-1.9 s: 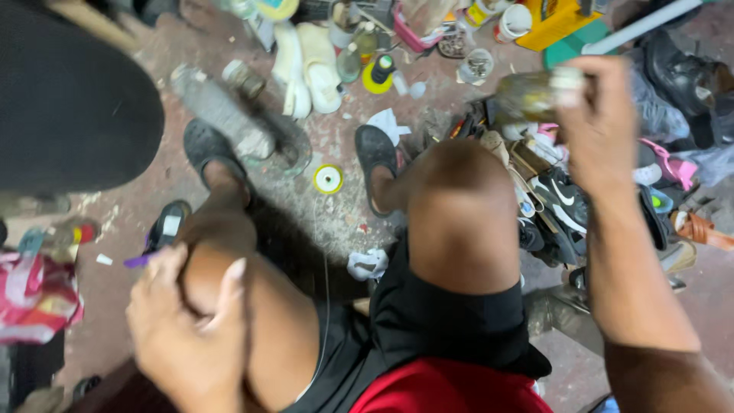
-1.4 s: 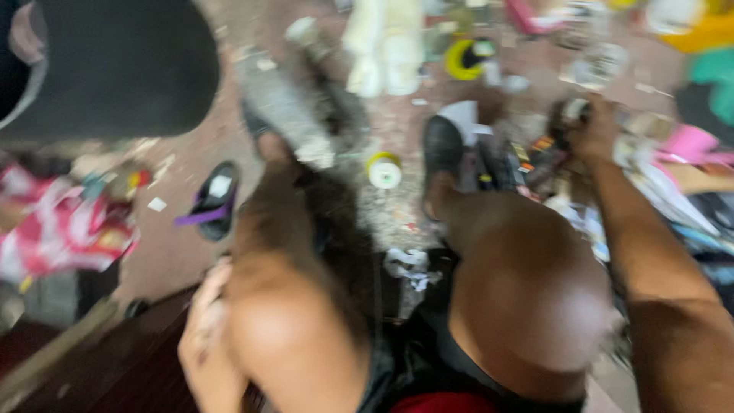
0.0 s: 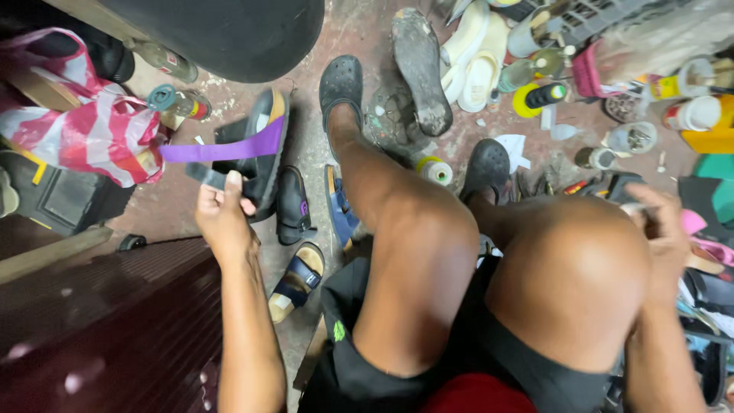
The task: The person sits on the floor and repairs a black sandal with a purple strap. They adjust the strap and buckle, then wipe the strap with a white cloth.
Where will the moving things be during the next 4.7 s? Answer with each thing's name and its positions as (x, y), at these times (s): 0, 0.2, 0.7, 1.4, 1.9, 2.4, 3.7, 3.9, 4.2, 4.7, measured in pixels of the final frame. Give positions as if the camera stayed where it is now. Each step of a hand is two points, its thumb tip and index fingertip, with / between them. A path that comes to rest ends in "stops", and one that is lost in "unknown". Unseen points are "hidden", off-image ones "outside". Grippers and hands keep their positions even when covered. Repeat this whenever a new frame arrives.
black sandal with purple strap and white label: (255, 155) (283, 182) (454, 318) (471, 345) (481, 329) (473, 335) (473, 330) (480, 334) (483, 333) (486, 335)
left hand: (233, 163)/(231, 172) (268, 236)/(266, 235) (426, 365)/(421, 353) (430, 340)/(481, 284) (447, 344)/(449, 307) (452, 339)/(468, 302) (456, 345)/(469, 298) (442, 342)/(462, 297) (445, 347)/(471, 303) (437, 345)/(454, 300)
right hand: (625, 206)/(640, 192) (700, 254)/(710, 228) (429, 364)/(434, 329) (459, 340)/(473, 315) (497, 326)/(517, 333) (490, 334)/(520, 347) (463, 330)/(498, 342) (494, 341)/(507, 346) (466, 346)/(483, 337) (489, 333)/(508, 327)

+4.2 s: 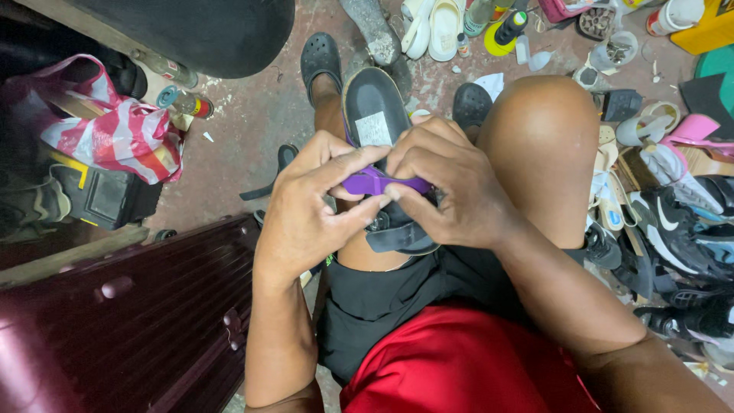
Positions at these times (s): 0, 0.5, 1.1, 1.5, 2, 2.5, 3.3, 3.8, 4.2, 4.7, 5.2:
black sandal with purple strap and white label: (388, 163) (388, 163) (386, 171) (399, 175) (395, 181) (398, 180) (390, 186) (387, 186) (373, 191) stops
left hand: (379, 203)/(381, 148) (373, 203)/(367, 147) (379, 202)/(369, 150) (380, 205)/(375, 158) (391, 203)/(369, 164) (390, 208)/(367, 166) (385, 211)/(365, 165) (381, 214)/(368, 167) (360, 219)/(350, 172) (352, 219)/(341, 174) (372, 222)/(359, 172)
right hand: (390, 192)/(402, 180) (405, 176)/(418, 166) (398, 178)/(411, 168) (400, 174)/(410, 169) (401, 172)/(412, 170) (407, 167)/(414, 173) (408, 165)/(413, 173) (408, 171)/(415, 176) (401, 195)/(387, 187) (405, 189)/(384, 174) (361, 232)/(365, 191)

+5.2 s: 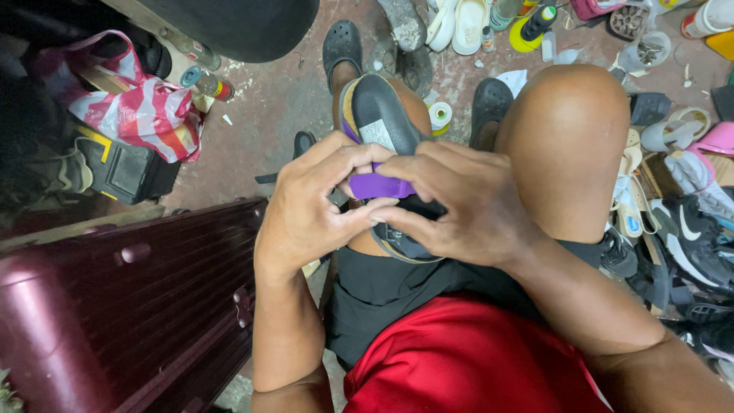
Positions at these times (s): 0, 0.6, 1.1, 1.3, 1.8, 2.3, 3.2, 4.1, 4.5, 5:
black sandal with purple strap and white label: (393, 170) (421, 161) (437, 160) (437, 158) (427, 159) (432, 162) (448, 163) (414, 193) (422, 187) (459, 182)
left hand: (390, 204)/(381, 152) (429, 197)/(426, 150) (441, 189)/(444, 140) (450, 176)/(445, 139) (443, 171)/(439, 150) (448, 172)/(446, 149) (432, 184)/(441, 155) (376, 186)/(383, 165) (363, 201)/(383, 176) (404, 210)/(415, 175)
right hand: (379, 213)/(386, 171) (436, 211)/(458, 185) (495, 162)/(492, 157) (497, 152)/(491, 143) (487, 163)/(488, 158) (493, 161)/(494, 156) (472, 195)/(478, 135) (434, 197)/(441, 195) (448, 185)/(449, 189) (469, 156)/(465, 162)

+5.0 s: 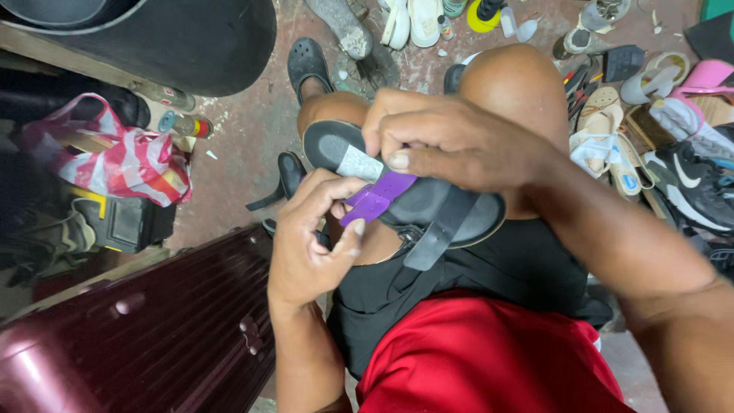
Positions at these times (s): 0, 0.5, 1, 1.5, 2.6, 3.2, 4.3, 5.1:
black sandal with purple strap and white label: (401, 189) (411, 184) (407, 190) (400, 186) (441, 203) (441, 203) (418, 207) (385, 216)
left hand: (360, 224)/(362, 189) (372, 223)/(364, 189) (371, 233)/(352, 171) (355, 229)/(347, 173) (387, 206)/(387, 228) (383, 237)/(402, 206) (354, 250)/(364, 180) (348, 230)/(357, 157)
right hand: (394, 166)/(403, 169) (374, 155)/(378, 160) (385, 148)/(378, 152) (391, 152)/(408, 157) (401, 192)/(407, 190) (399, 192)/(409, 191) (410, 184)/(416, 183) (387, 219)/(380, 209)

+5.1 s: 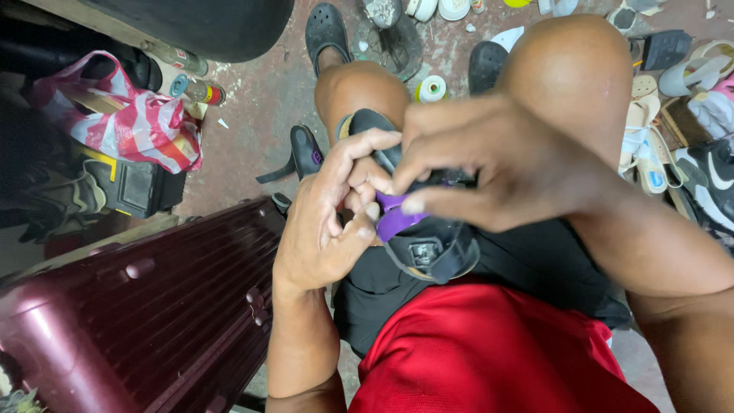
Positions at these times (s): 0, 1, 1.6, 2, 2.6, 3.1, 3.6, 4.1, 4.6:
black sandal with purple strap and white label: (411, 201) (424, 183) (428, 183) (414, 169) (436, 151) (439, 151) (434, 153) stops
left hand: (370, 213)/(384, 135) (419, 205)/(444, 119) (415, 192)/(445, 129) (371, 158)/(382, 116) (431, 227)/(416, 188) (440, 235)/(428, 194) (444, 236)/(428, 195) (443, 236)/(430, 199) (444, 237)/(431, 201)
right hand: (413, 205)/(407, 193) (441, 218)/(453, 200) (432, 226)/(453, 181) (453, 259)/(446, 218) (468, 237)/(462, 197) (468, 226)/(498, 224) (473, 221)/(493, 221) (463, 225)/(484, 221) (455, 227)/(464, 221)

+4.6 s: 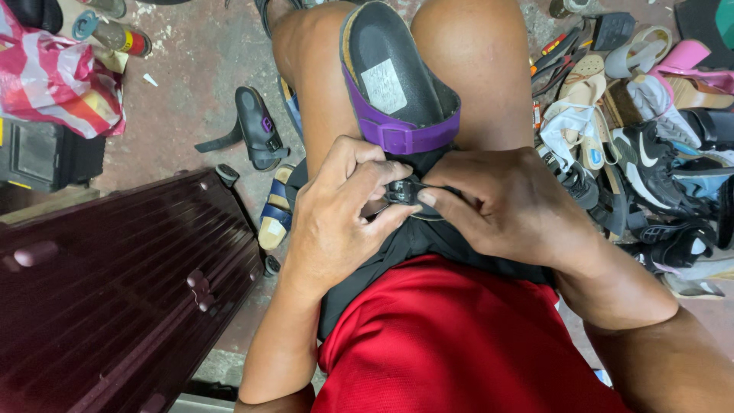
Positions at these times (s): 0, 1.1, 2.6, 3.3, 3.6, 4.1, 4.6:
black sandal with purple strap and white label: (403, 112) (401, 116) (425, 104) (421, 99) (406, 100) (401, 87) (418, 91)
left hand: (414, 208)/(402, 168) (411, 209)/(406, 169) (458, 190)/(438, 143) (421, 174)/(405, 169) (423, 189)/(409, 177) (408, 155)/(409, 102) (427, 139)/(449, 36)
right hand: (426, 197)/(436, 191) (432, 199)/(440, 188) (470, 155)/(480, 137) (462, 191)/(489, 164) (451, 189)/(467, 132) (440, 164)/(459, 99) (454, 145)/(456, 75)

